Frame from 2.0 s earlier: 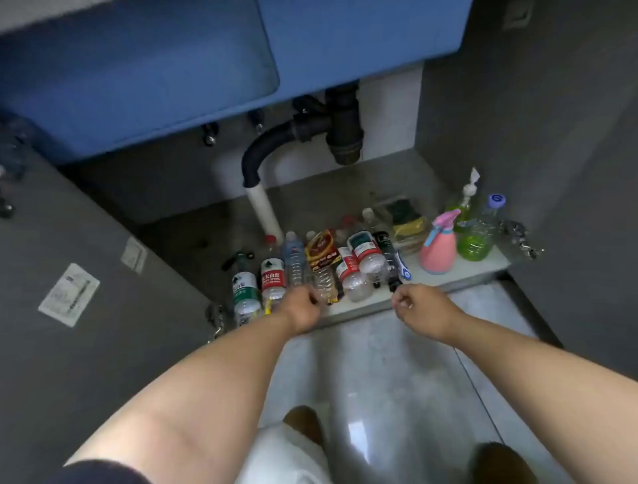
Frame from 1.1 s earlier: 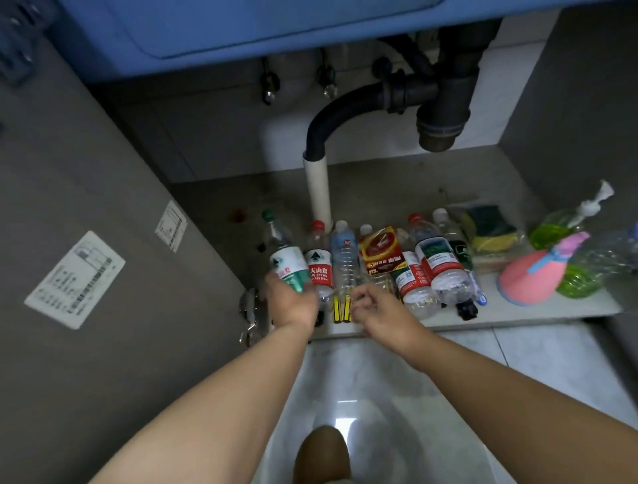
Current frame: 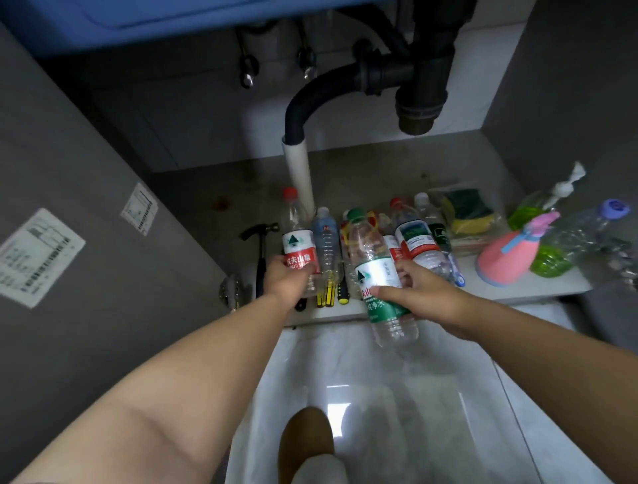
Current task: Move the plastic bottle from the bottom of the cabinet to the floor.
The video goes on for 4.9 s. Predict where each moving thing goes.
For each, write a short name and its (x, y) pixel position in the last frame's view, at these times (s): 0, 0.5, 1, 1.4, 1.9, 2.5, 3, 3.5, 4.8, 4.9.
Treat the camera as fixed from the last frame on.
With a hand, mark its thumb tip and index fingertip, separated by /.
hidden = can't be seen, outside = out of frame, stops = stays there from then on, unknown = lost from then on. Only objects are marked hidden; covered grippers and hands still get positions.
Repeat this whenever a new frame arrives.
green-capped bottle with green and white label: (379, 281) (629, 428) (596, 402) (588, 374) (595, 358) (605, 344) stops
red-capped bottle with red and white label: (299, 245) (490, 364) (534, 399) (538, 369) (559, 362) (524, 310) stops
clear bottle with light blue label: (327, 245) (327, 245) (327, 245) (327, 245) (327, 245) (327, 245) (327, 245) (322, 241) (470, 354) (477, 355)
red-capped bottle with green picture label: (419, 240) (419, 240) (419, 240) (419, 240) (419, 240) (419, 240) (419, 240) (417, 239) (529, 359) (534, 360)
left hand: (316, 265)/(294, 259) (498, 422)/(498, 373) (565, 428)/(517, 394) (549, 394)/(501, 351) (568, 382)/(526, 337) (500, 372)/(510, 372) (365, 268)/(371, 266) (335, 259)/(318, 257) (503, 389)/(468, 362) (507, 387)/(475, 363)
right hand: (369, 290)/(379, 271) (581, 420)/(595, 400) (576, 401)/(596, 407) (569, 386)/(605, 380) (598, 395)/(619, 387) (537, 399)/(535, 403) (431, 282)/(448, 264) (411, 256)/(442, 250) (520, 386)/(553, 371) (523, 385)/(556, 371)

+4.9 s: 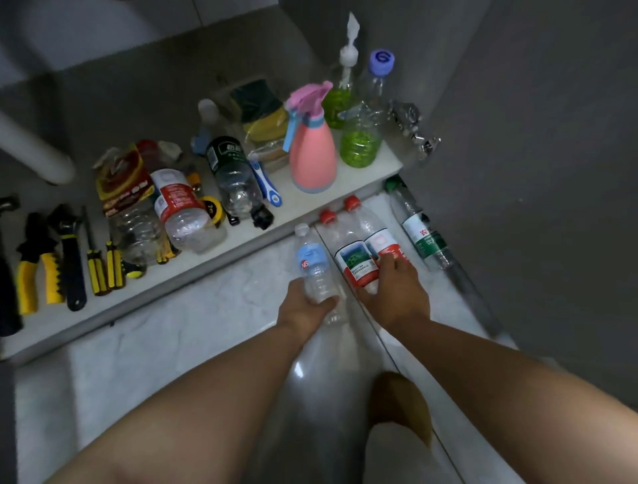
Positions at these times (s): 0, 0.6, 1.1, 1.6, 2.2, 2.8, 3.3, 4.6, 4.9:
red-capped bottle with red and white label: (380, 239) (402, 233) (399, 234) (384, 210) stops
clear bottle with light blue label: (317, 271) (350, 257) (331, 272) stops
red-capped bottle with green picture label: (355, 259) (377, 249) (371, 251) (369, 227) stops
red-capped bottle with red label: (177, 198) (177, 198) (177, 198) (177, 198) (170, 187) (187, 173) (288, 291) (363, 253) (362, 256)
white-capped bottle with dark green label: (228, 160) (228, 160) (228, 160) (228, 160) (227, 156) (252, 164) (336, 268) (392, 235) (394, 235)
left hand: (341, 295)/(315, 281) (367, 284)/(357, 255) (346, 295)/(335, 259) (147, 226)/(149, 232) (199, 201)/(172, 214) (199, 216)/(187, 204) (287, 359)/(297, 315) (397, 281)/(358, 267) (376, 287)/(364, 283)
right hand: (356, 285)/(384, 259) (386, 281)/(401, 253) (375, 280)/(380, 258) (264, 256)/(260, 235) (229, 194)/(255, 182) (243, 231)/(260, 200) (357, 332)/(355, 282) (415, 279)/(431, 240) (414, 278)/(429, 240)

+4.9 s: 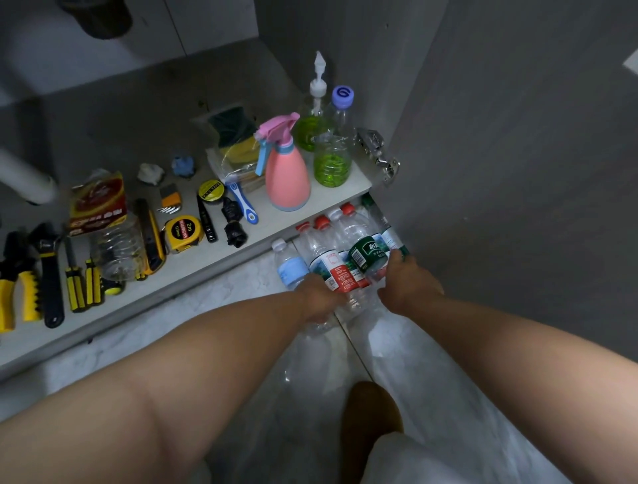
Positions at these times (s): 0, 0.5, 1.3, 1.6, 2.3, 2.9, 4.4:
clear bottle with light blue label: (297, 277) (297, 288) (296, 292) (285, 300) stops
red-capped bottle with red label: (335, 269) (326, 285) (321, 296) stops
white-capped clear bottle with white and red label: (115, 239) (115, 239) (115, 239) (115, 239) (115, 228) (123, 211) (323, 246)
red and yellow packet: (98, 203) (98, 203) (98, 203) (98, 203) (112, 190) (179, 202) (363, 244)
left hand: (347, 299)/(337, 295) (305, 297)/(288, 270) (292, 290)/(285, 267) (229, 276)/(236, 254) (131, 250)/(92, 230) (148, 261)/(113, 233) (308, 306)/(274, 284)
right hand: (382, 290)/(396, 254) (343, 312)/(339, 282) (326, 298)/(322, 282) (289, 277)/(277, 266) (82, 192)/(127, 198) (190, 209)/(178, 205) (375, 252)/(384, 246)

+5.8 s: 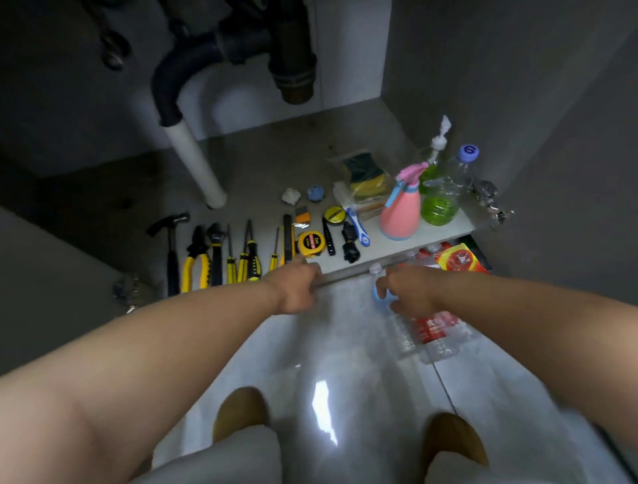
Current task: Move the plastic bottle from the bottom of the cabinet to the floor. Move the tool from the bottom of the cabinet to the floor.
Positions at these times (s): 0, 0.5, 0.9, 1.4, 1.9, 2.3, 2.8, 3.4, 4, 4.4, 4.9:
claw hammer with black handle: (172, 256) (172, 256) (168, 251) (166, 247) (253, 256) (286, 282) (295, 330) (314, 371) (305, 345) stops
yellow-handled pliers: (197, 259) (197, 259) (197, 259) (197, 259) (197, 259) (199, 252) (201, 270) (252, 328) (276, 345) (270, 347) (269, 349)
left hand: (311, 293)/(317, 275) (200, 284)/(179, 252) (182, 281)/(167, 268) (182, 268)/(182, 259) (240, 260)/(241, 257) (212, 260)/(185, 264) (196, 271)/(187, 281) (265, 336)/(246, 345) (278, 356)/(277, 350) (264, 345)/(266, 350) (220, 274)/(211, 268)
right hand: (388, 303)/(379, 293) (267, 293)/(261, 298) (255, 283)/(247, 289) (243, 279)/(231, 283) (256, 246)/(263, 250) (280, 278)/(280, 282) (290, 330)/(291, 332) (308, 369)/(310, 367) (299, 355)/(307, 338) (287, 330)/(289, 336) (279, 254)/(297, 244)

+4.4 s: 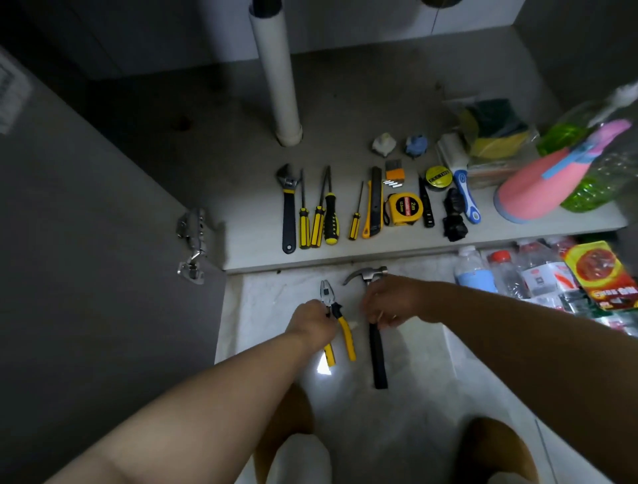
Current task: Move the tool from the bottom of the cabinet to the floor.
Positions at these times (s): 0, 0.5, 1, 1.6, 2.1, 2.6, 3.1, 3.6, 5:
adjustable wrench with black handle: (289, 209) (289, 201) (289, 206) (296, 259) (309, 326) (310, 314) (314, 323) stops
yellow and black utility knife: (374, 203) (375, 196) (363, 198) (366, 305) (362, 333) (357, 334) stops
long yellow-handled screwdriver: (304, 217) (304, 217) (304, 217) (304, 217) (304, 217) (304, 217) (308, 207) (299, 241) (301, 330)
small yellow-handled screwdriver: (356, 219) (356, 219) (356, 219) (356, 219) (356, 219) (356, 219) (356, 219) (360, 238) (392, 318)
left hand: (330, 317)/(330, 321) (290, 227)/(279, 218) (289, 230)/(279, 227) (297, 287)/(298, 289) (313, 345)/(311, 342) (312, 313)/(314, 316) (305, 220)/(294, 213) (297, 267)/(299, 256) (317, 229)/(312, 211)
right hand: (366, 309)/(365, 315) (365, 215)/(387, 206) (362, 222)/(376, 229) (377, 334)/(386, 346) (367, 341)/(369, 334) (393, 291)/(389, 299) (366, 230)/(368, 214) (370, 265)/(377, 262) (338, 229)/(347, 225)

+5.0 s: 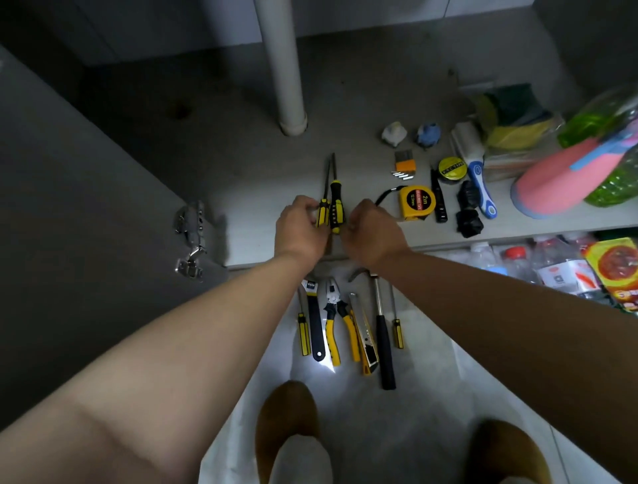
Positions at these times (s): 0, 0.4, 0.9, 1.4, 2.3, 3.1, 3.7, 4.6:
yellow and black striped screwdriver: (324, 205) (300, 227) (283, 325) (294, 323) hidden (294, 341) stops
screwdriver with thick black and yellow grip: (336, 200) (332, 200) (374, 323) (368, 314) (373, 328) stops
yellow tape measure: (417, 202) (417, 202) (417, 202) (417, 202) (418, 206) (361, 204) (366, 303) hidden
hex key set in orange holder: (405, 165) (405, 165) (405, 165) (405, 165) (405, 165) (394, 189) (412, 321) (414, 313)
left hand: (322, 223)/(317, 204) (306, 251)/(298, 238) (277, 349)/(276, 340) (286, 335)/(287, 323) (418, 223)/(427, 189) (365, 217)/(365, 185) (376, 320)/(375, 281) (367, 285)/(358, 275)
right hand: (346, 224)/(354, 219) (325, 223)/(342, 220) (374, 360)/(376, 349) (375, 341)/(385, 328) (458, 220)/(461, 209) (396, 193)/(403, 180) (418, 305)/(417, 310) (426, 287)/(422, 291)

